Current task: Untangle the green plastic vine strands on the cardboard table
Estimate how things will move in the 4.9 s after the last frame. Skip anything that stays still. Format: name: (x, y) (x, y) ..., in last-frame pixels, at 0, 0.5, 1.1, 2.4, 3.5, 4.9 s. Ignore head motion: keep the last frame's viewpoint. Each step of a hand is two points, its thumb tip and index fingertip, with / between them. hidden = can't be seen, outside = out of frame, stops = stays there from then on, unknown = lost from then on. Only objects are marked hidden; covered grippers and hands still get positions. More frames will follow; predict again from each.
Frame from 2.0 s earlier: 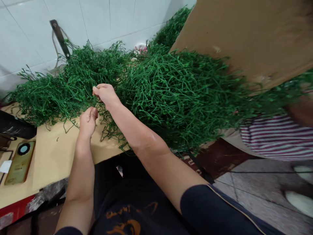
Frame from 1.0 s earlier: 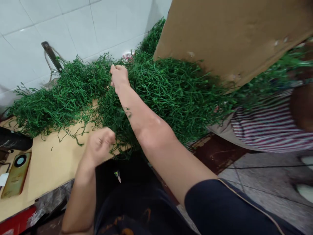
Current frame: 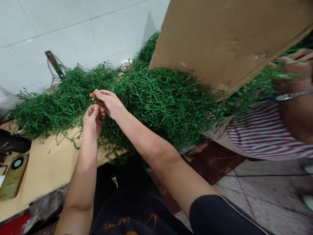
small tangle of green plastic vine strands: (99, 104) (94, 107) (97, 110) hidden (88, 127) (83, 129)
left hand: (99, 101)/(98, 108) (90, 102)/(96, 109) (84, 105)/(100, 115) (110, 119)/(106, 108) (62, 147)/(62, 145) (78, 135)/(79, 138)
right hand: (91, 88)/(91, 96) (86, 96)/(88, 102) (95, 100)/(98, 106) (67, 117)/(70, 121) (89, 120)/(89, 121) (90, 119)/(88, 118)

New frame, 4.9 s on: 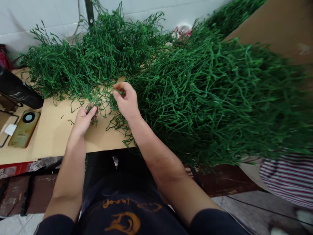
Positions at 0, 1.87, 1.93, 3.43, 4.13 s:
small tangle of green plastic vine strands: (104, 101) hidden hidden (107, 95) (107, 95)
left hand: (98, 106)/(97, 110) (134, 100)/(135, 89) (110, 108)/(109, 96) (109, 93)/(105, 93) (103, 88)/(102, 90)

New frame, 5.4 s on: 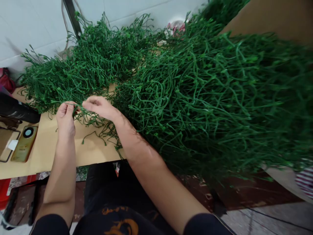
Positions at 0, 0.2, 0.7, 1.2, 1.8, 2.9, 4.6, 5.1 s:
small tangle of green plastic vine strands: (89, 116) (87, 119) (83, 116) (88, 115) (93, 114) (93, 116) (93, 116) (89, 114)
left hand: (72, 99)/(72, 106) (72, 99)/(73, 106) (32, 77)/(37, 82) (111, 90)/(113, 81) (85, 107)/(84, 116) (28, 77)/(37, 91) (91, 108)/(91, 114) (69, 102)/(73, 107)
right hand: (80, 101)/(87, 108) (75, 113)/(86, 116) (81, 103)/(87, 109) unknown

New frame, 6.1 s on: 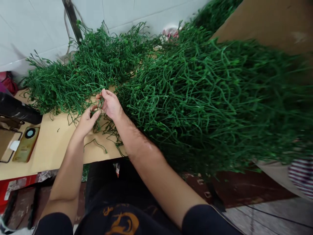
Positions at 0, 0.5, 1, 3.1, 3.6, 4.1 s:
small tangle of green plastic vine strands: (99, 108) (98, 115) (100, 111) (98, 112) (95, 110) (93, 112)
left hand: (102, 111)/(99, 105) (95, 108)/(96, 115) (118, 138)/(109, 147) (91, 111)/(94, 119) (94, 109)/(94, 106) (92, 108)/(93, 109)
right hand: (99, 83)/(101, 95) (96, 90)/(100, 98) (104, 91)/(106, 97) (101, 90)/(100, 97) (97, 89)/(94, 97) (88, 96)/(90, 102)

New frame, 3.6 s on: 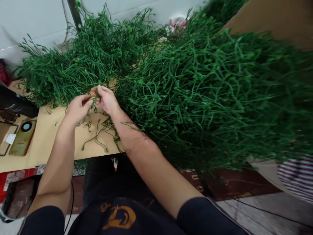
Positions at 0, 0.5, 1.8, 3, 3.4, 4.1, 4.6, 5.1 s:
small tangle of green plastic vine strands: (94, 104) (91, 106) (86, 110) hidden (93, 107) (99, 112) (93, 102) (89, 109)
left hand: (92, 102)/(93, 100) (90, 102)/(92, 103) (84, 97)/(81, 105) (109, 101)/(102, 81) (97, 112)/(92, 103) (103, 118)/(102, 125) (94, 109)/(93, 111) (87, 104)/(88, 109)
right hand: (96, 81)/(93, 90) (86, 89)/(89, 96) (87, 86)/(89, 97) (94, 85)/(93, 94) (96, 80)/(94, 91) (98, 84)/(99, 96) (102, 79)/(99, 87) (86, 96)/(87, 98)

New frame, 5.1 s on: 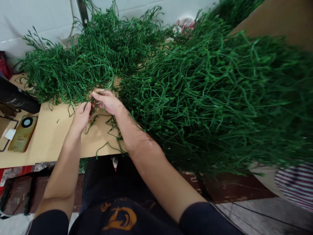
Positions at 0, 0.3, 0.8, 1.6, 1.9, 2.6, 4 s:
small tangle of green plastic vine strands: (93, 107) (96, 98) (97, 97) (97, 101) (94, 101) (96, 97) hidden
green plastic vine sprig: hidden hidden hidden (85, 96) (83, 103) (85, 128) hidden
left hand: (91, 101)/(92, 107) (101, 136)/(95, 126) (98, 109)/(97, 112) (87, 88)/(87, 98) (86, 97)/(84, 97) (90, 124)/(88, 133) (103, 112)/(103, 120)
right hand: (91, 93)/(92, 96) (99, 84)/(98, 87) (99, 77)/(96, 85) (96, 78)/(96, 88) (94, 82)/(95, 91) (107, 81)/(105, 90) unknown

